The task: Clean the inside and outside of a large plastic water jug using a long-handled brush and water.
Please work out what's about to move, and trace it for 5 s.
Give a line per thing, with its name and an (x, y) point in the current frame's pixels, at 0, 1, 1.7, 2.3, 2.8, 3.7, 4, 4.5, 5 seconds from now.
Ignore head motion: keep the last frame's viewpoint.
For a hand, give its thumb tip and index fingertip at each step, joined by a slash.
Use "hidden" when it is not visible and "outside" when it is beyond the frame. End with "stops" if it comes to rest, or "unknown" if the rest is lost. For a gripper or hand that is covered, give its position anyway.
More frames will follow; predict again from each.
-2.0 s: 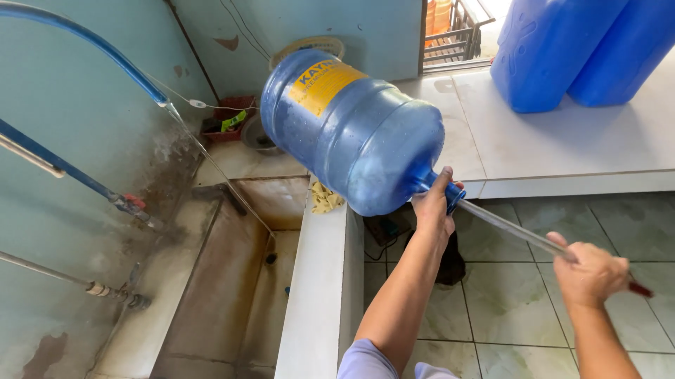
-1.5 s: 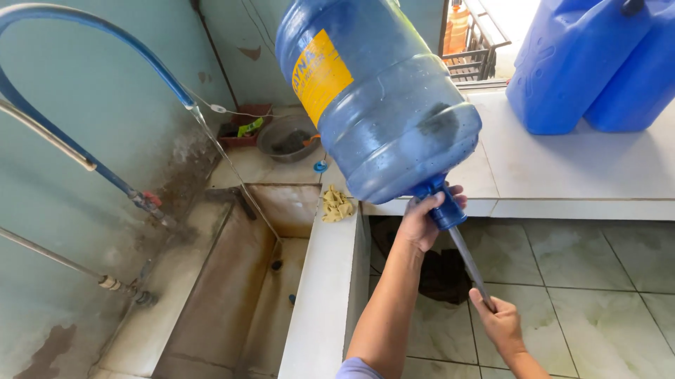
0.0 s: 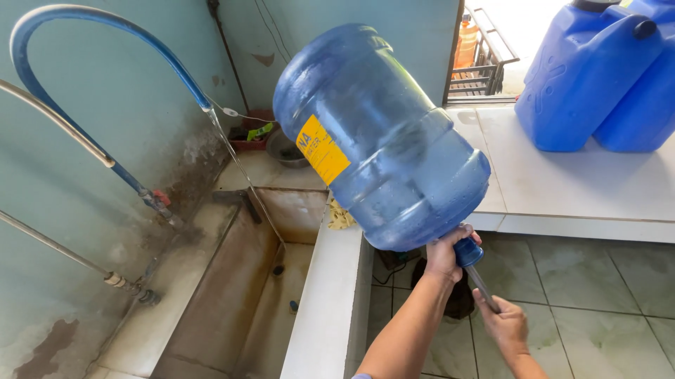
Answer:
translucent blue water jug: (382, 139) (408, 134) (380, 138) (380, 133) (345, 173) (368, 134) (407, 145) (468, 140) (478, 164)
long metal-handled brush: (477, 280) (488, 272) (503, 267) (482, 268) (485, 269) (466, 262) (499, 263) (523, 277) (556, 287)
left hand: (468, 228)/(462, 227) (475, 224)/(464, 223) (470, 214)/(459, 214) (462, 211)/(453, 211) (429, 203)/(429, 211) (412, 179)/(438, 182) (443, 178)/(456, 187) (480, 183)/(507, 199) (506, 195)/(533, 209)
right hand: (478, 293)/(495, 318) (514, 301)/(526, 315) (559, 292)/(575, 324) (515, 301)/(530, 323) (546, 310)/(572, 334) (511, 343)/(535, 372) (544, 334)/(565, 361) (568, 375)/outside (613, 378)/outside

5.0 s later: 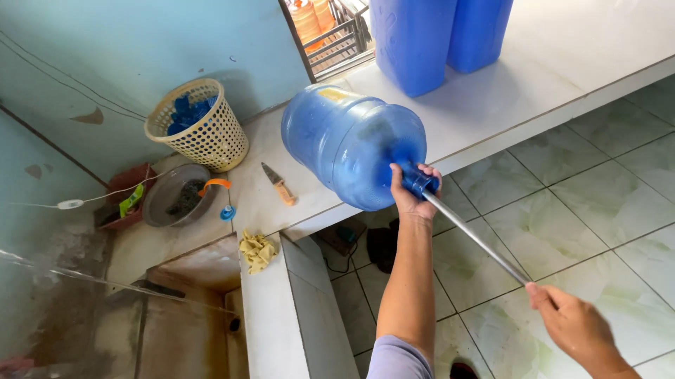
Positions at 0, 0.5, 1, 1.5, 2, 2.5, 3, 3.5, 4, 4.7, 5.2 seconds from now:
translucent blue water jug: (354, 145) (368, 130) (347, 141) (347, 136) (348, 142) (334, 141) (349, 140) (340, 143) (354, 143) (340, 145) (333, 141)
long metal-handled brush: (464, 227) (463, 204) (459, 206) (466, 192) (449, 229) (448, 231) (447, 228) (449, 215) (469, 212) (445, 241) (438, 240)
left hand: (391, 163)/(417, 167) (400, 191)/(389, 171) (416, 168)/(417, 152) (410, 180)/(418, 163) (416, 199)/(422, 183) (414, 189)/(415, 171) (417, 201)/(430, 183) (409, 186)/(414, 171) (414, 205)/(424, 189) (412, 211)/(418, 192) (405, 199)/(407, 181)
right hand: (532, 287)/(544, 303) (538, 260)/(552, 275) (544, 231)/(566, 235) (542, 222)/(563, 220) (505, 271)/(518, 295) (503, 271)/(505, 288) (498, 277)/(500, 303) (518, 276)/(527, 300) (512, 240)/(544, 240) (478, 264)/(489, 299) (481, 279)/(492, 309)

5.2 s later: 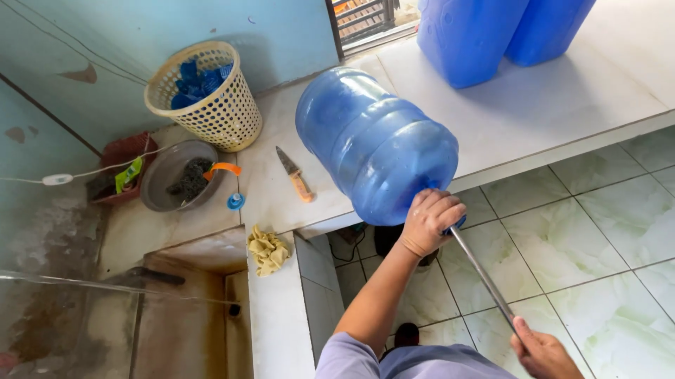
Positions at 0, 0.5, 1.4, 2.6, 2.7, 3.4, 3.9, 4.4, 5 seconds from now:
translucent blue water jug: (377, 145) (383, 157) (380, 155) (374, 156) (373, 162) (366, 167) (385, 170) (378, 165) (381, 167)
long metal-handled brush: (475, 263) (490, 267) (475, 266) (471, 260) (472, 264) (464, 268) (462, 266) (463, 263) (481, 274)
left hand: (454, 225)/(464, 207) (473, 231)/(485, 215) (463, 245)/(474, 230) (457, 245)/(468, 229) (456, 242)/(466, 228) (445, 236)/(463, 218) (458, 252)/(471, 236) (456, 243)/(465, 225) (462, 243)/(475, 233)
right hand: (521, 316)/(529, 350) (537, 320)/(533, 339) (512, 312)/(517, 335) (524, 314)/(530, 335) (519, 308)/(525, 331) (519, 327)/(525, 349) (489, 296)/(498, 328) (513, 318)/(519, 348) (530, 329)/(534, 347)

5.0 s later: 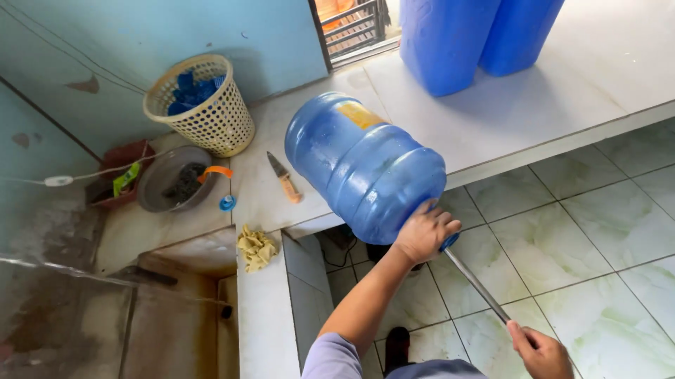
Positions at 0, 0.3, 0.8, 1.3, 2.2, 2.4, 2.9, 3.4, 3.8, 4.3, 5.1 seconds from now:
translucent blue water jug: (365, 167) (369, 167) (367, 171) (373, 173) (354, 177) (354, 177) (349, 182) (351, 179) (353, 177) (375, 165) (385, 154)
long metal-handled brush: (464, 271) (464, 269) (463, 268) (450, 264) (452, 265) (449, 267) (445, 272) (451, 263) (448, 269) (498, 241) (406, 164)
left hand: (442, 239)/(454, 228) (444, 242)/(455, 231) (436, 249)/(447, 236) (439, 248)/(449, 234) (407, 213)/(408, 221) (407, 217)/(410, 224) (409, 218)/(413, 226) (424, 222)/(422, 224) (420, 228)/(421, 228) (405, 182)/(416, 189) (383, 184)/(357, 167)
right hand: (511, 323)/(516, 340) (501, 308)/(509, 323) (507, 313)/(513, 333) (479, 294)/(486, 322) (503, 307)/(518, 318) (505, 311)/(513, 327) (492, 310)/(499, 331) (498, 295)/(511, 318) (491, 299)/(500, 308) (627, 300)/(573, 252) (402, 148)/(405, 167)

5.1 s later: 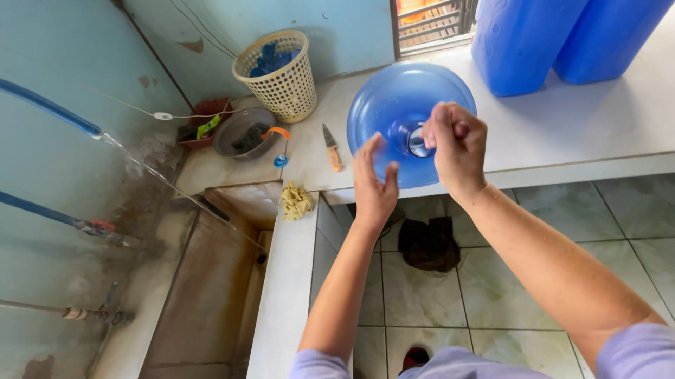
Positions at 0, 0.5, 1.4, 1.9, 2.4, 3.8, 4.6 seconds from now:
translucent blue water jug: (409, 124) (417, 126) (423, 136) (430, 136) (433, 138) (438, 145) (393, 178)
long metal-handled brush: (426, 137) (422, 156) (421, 169) (442, 191) (504, 222) (491, 257) (470, 279)
left hand: (405, 155)/(387, 138) (447, 172)/(432, 148) (449, 184)/(439, 157) (466, 200)/(459, 174) (508, 213)/(513, 200) (494, 235)/(502, 230) (465, 240)/(460, 239)
right hand: (424, 121)/(426, 141) (427, 215)/(446, 217) (432, 158)/(445, 188) (424, 228)/(453, 238) (544, 236)/(543, 235) (498, 271)/(493, 283) (482, 300)/(486, 287)

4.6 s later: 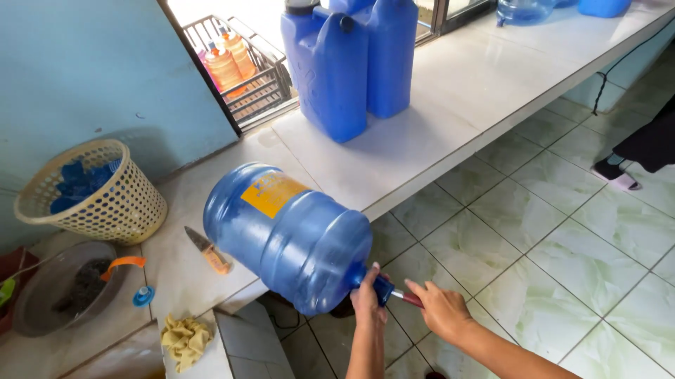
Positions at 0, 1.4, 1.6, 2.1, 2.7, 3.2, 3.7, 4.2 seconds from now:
translucent blue water jug: (288, 238) (323, 207) (314, 212) (327, 217) (336, 212) (325, 214) (324, 218) (320, 204)
long metal-handled brush: (398, 294) (357, 246) (424, 301) (423, 307) (423, 305) (423, 306) (420, 303) (415, 292)
left hand: (377, 262)/(372, 264) (397, 264)/(400, 266) (388, 256)/(388, 258) (398, 266)/(397, 269) (401, 263)/(402, 265) (400, 265)/(399, 264) (396, 261)/(396, 261) (387, 254)/(385, 252)
right hand: (415, 307)/(412, 294) (426, 314)/(436, 317) (464, 342)/(464, 337) (452, 344)/(456, 340) (428, 324)/(436, 326) (447, 344)/(459, 348) (442, 338)/(452, 341) (440, 328)/(453, 330)

